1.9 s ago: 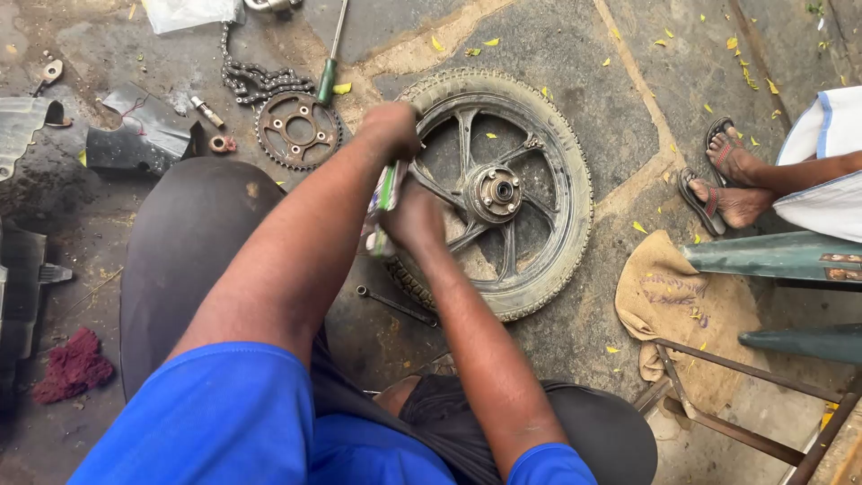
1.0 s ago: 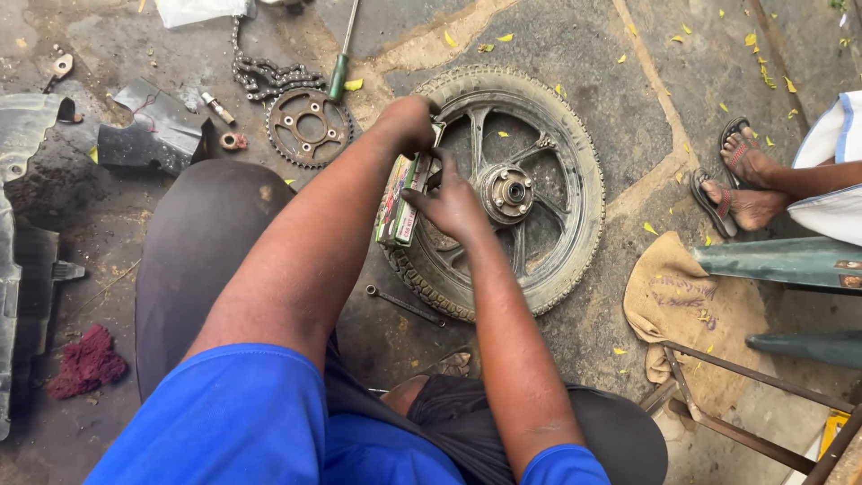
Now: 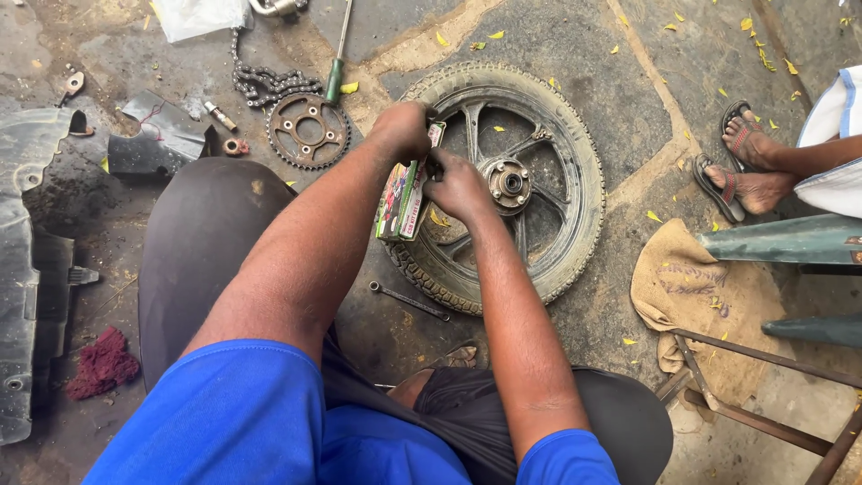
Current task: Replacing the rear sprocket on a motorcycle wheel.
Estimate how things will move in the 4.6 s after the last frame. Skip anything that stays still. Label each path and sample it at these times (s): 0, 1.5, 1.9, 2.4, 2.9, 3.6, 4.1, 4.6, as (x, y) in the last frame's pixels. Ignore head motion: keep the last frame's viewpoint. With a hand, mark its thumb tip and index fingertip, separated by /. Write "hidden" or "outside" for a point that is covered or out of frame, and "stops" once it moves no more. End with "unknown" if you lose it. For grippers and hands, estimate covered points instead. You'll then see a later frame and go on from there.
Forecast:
left hand: (421, 149)/(434, 114) (423, 154)/(431, 118) (425, 149)/(432, 124) (410, 144)/(434, 121) (422, 159)/(437, 140) (429, 161)/(431, 136) (426, 162)/(419, 140) (415, 169)/(412, 149)
right hand: (429, 186)/(428, 154) (429, 169)/(437, 159) (436, 170)/(433, 163) (423, 177)/(436, 177) (423, 177)/(422, 171) (403, 174)/(443, 152) (423, 179)/(432, 152) (412, 183)/(436, 152)

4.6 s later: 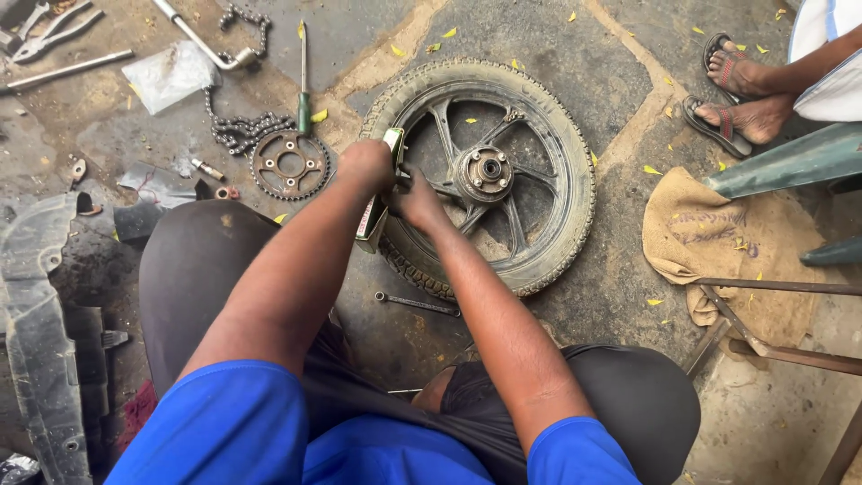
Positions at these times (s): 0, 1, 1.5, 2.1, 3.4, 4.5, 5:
green printed sprocket kit box: (379, 199) (386, 181) (392, 185) (395, 196) (393, 220) (471, 67) (532, 109)
left hand: (385, 184)/(379, 166) (399, 155)/(386, 163) (405, 162)/(387, 163) (424, 156)/(399, 171) (426, 190)/(422, 185) outside (504, 43)/(472, 4)
right hand: (384, 198)/(402, 164) (400, 190)/(412, 170) (378, 205)/(389, 190) (417, 172)/(409, 180) (435, 181)/(436, 177) (492, 146)/(506, 105) (536, 143)/(505, 117)

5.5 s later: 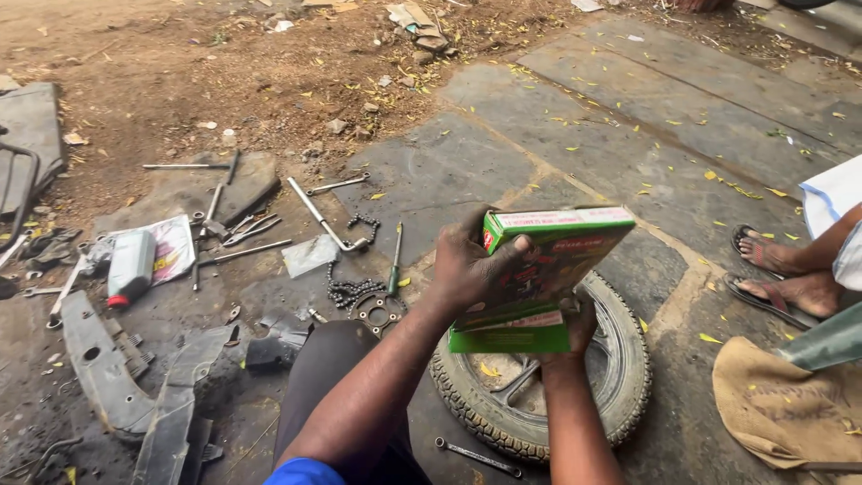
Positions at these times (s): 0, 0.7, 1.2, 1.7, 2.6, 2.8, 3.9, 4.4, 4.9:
green printed sprocket kit box: (541, 276) (558, 296) (569, 301) (595, 307) (264, 276) (165, 484) outside stops
brown cardboard box: hidden (523, 338) (531, 352) (567, 345) (511, 331) (512, 331) (479, 312) (452, 355) (449, 356)
left hand: (528, 241)/(511, 223) (542, 290)/(524, 258) (543, 285)/(530, 259) (555, 305)/(540, 275) (222, 408)/(206, 394) outside (475, 280)/(462, 297) (453, 345)/(448, 349) (458, 333)/(451, 341)
right hand: (581, 290)/(565, 284) (614, 297)/(598, 283) (646, 306)/(625, 290) (692, 303)/(653, 286) (546, 349)/(564, 354) (530, 352)/(557, 345) (506, 315)/(488, 320) (470, 339)/(470, 330) (455, 348)/(459, 327)

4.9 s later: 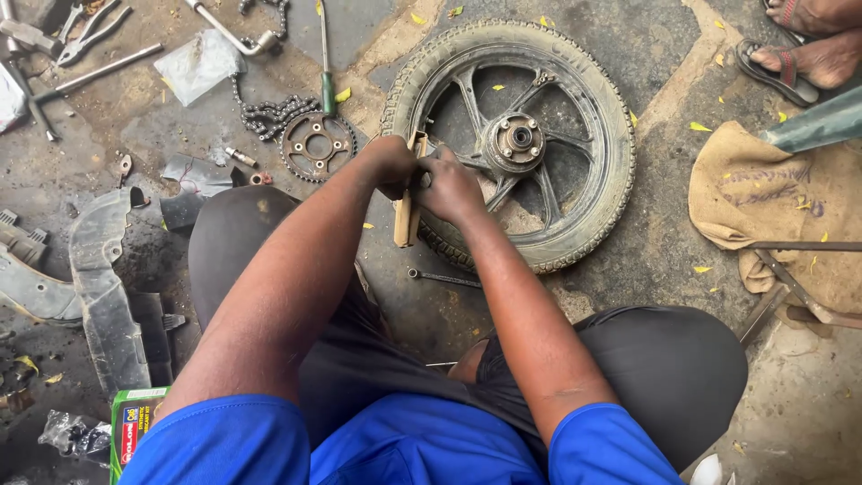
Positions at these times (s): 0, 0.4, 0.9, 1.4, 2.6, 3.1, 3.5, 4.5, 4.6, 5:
brown cardboard box: (407, 199) (413, 199) (422, 199) (436, 208) (432, 179) (434, 178) (431, 191) (426, 187) (427, 187) (436, 191)
left hand: (414, 170)/(407, 179) (417, 190)/(408, 195) (414, 202)/(408, 199) (414, 191)/(407, 183) (404, 161)/(406, 161) (396, 167)/(400, 161) (396, 160)/(395, 153) (396, 162)/(397, 157) (397, 163)/(397, 158) (405, 157)/(404, 154)
right hand: (412, 191)/(416, 164) (426, 179)/(433, 169) (435, 184)/(469, 130) (465, 184)/(475, 177) (420, 197)/(437, 169) (455, 195)/(447, 171) (446, 197)/(457, 198) (437, 198)/(430, 177) (439, 197)/(430, 176) (443, 181)/(436, 189)

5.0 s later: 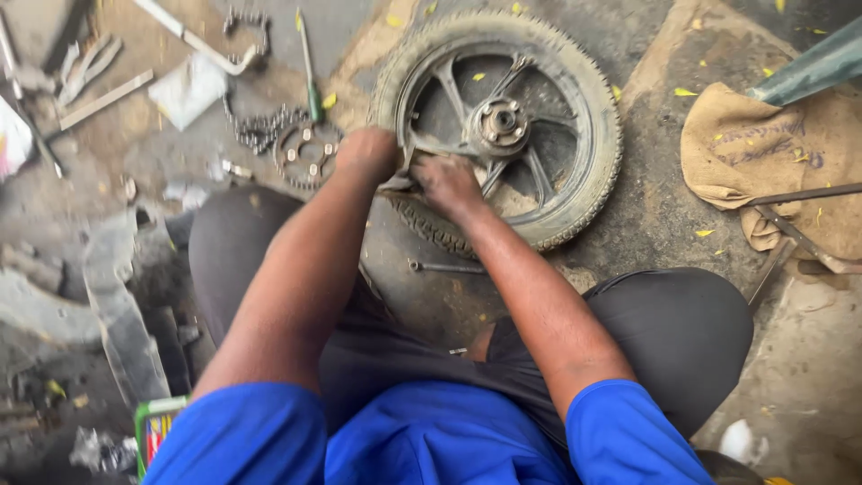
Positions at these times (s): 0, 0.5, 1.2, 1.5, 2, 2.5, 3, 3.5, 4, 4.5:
brown cardboard box: (407, 175) (400, 179) (398, 192) (403, 184) (396, 183) (381, 229) stops
white printed plastic bag: (404, 182) (406, 183) (410, 169) (410, 147) (446, 88) (521, 72) (480, 61) (497, 49) (478, 72) (473, 103)
left hand: (387, 152)/(386, 149) (406, 167)/(388, 151) (388, 152)/(376, 150) (377, 134)/(379, 140) (386, 106)/(388, 117) (407, 164)/(389, 157) (423, 57)/(422, 49) (370, 1)/(400, 14) (394, 42)/(395, 43) (408, 104)/(426, 86)
right hand: (427, 171)/(420, 180) (432, 193)/(428, 182) (440, 177)/(424, 165) (431, 154)/(434, 138) (503, 62)/(502, 62) (588, 35)/(583, 41) (565, 56)/(561, 37) (597, 42)/(590, 37) (575, 35)/(568, 45) (528, 49)/(527, 58)

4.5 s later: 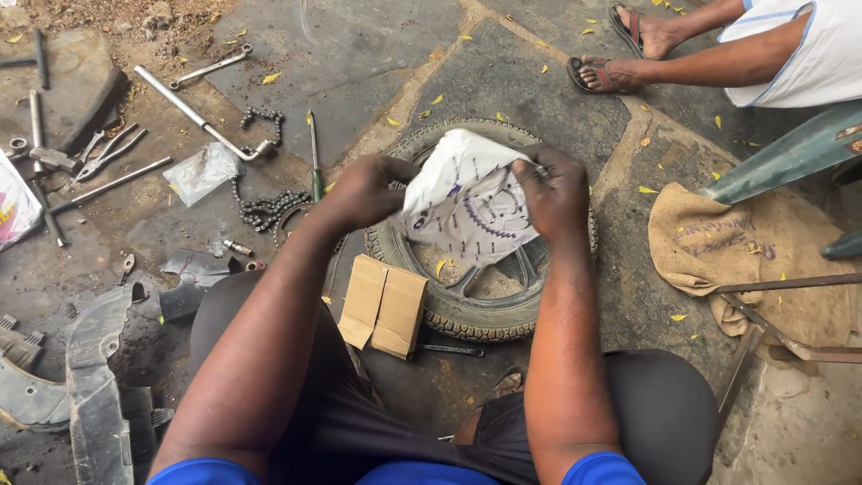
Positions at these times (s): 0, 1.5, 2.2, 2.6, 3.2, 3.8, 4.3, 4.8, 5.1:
brown cardboard box: (382, 306) (382, 306) (391, 301) (379, 291) (323, 308) (306, 301) stops
white printed plastic bag: (470, 199) (372, 263) (216, 274) stops
gold sprocket: hidden (324, 102) (352, 124) (361, 123) (366, 131) (456, 177) (505, 198) (503, 235) (502, 237)
left hand: (414, 198)/(430, 183) (260, 107)/(282, 109) (290, 105)/(300, 110) (301, 114)/(308, 111) (304, 101)/(320, 111) (440, 214)/(455, 196) (465, 211)/(474, 205) (476, 226)/(471, 215) (476, 226)/(473, 212)
right hand: (516, 159)/(515, 165) (419, 246)/(417, 231) (408, 316)/(432, 304) (397, 285)/(400, 285) (329, 329)/(361, 302) (496, 177)/(467, 173) (538, 214)/(537, 211) (524, 256)/(524, 263) (520, 264)/(524, 276)

